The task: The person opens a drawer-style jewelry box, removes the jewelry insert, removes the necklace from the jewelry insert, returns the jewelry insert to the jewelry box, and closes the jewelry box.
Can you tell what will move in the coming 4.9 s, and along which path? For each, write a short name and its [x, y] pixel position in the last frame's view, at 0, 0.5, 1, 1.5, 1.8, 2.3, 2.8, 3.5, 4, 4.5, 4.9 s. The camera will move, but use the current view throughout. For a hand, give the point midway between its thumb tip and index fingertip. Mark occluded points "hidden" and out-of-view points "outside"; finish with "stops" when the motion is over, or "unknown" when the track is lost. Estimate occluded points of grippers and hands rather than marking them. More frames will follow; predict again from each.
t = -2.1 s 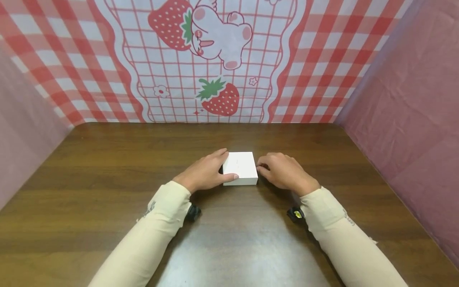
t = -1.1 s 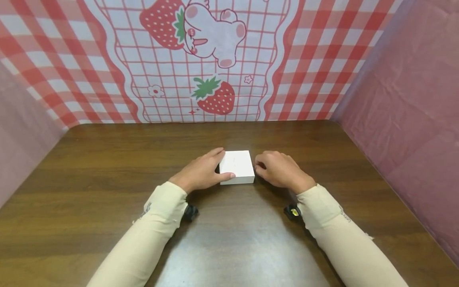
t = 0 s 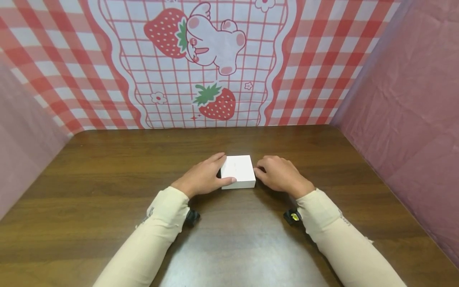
right hand: [259, 172] [259, 171] [263, 175] [264, 175] [265, 174] [266, 173] [265, 173] [267, 173] [266, 173] [268, 172] [270, 172]

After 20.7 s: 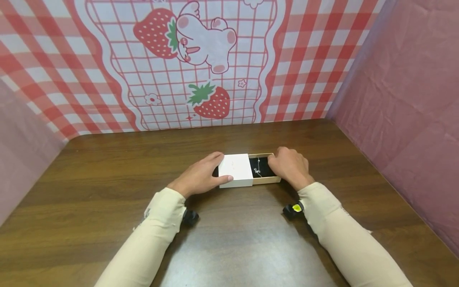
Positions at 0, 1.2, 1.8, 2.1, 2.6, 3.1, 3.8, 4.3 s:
right hand: [278, 160] [274, 158] [270, 160] [270, 162] [271, 164] [273, 168] stops

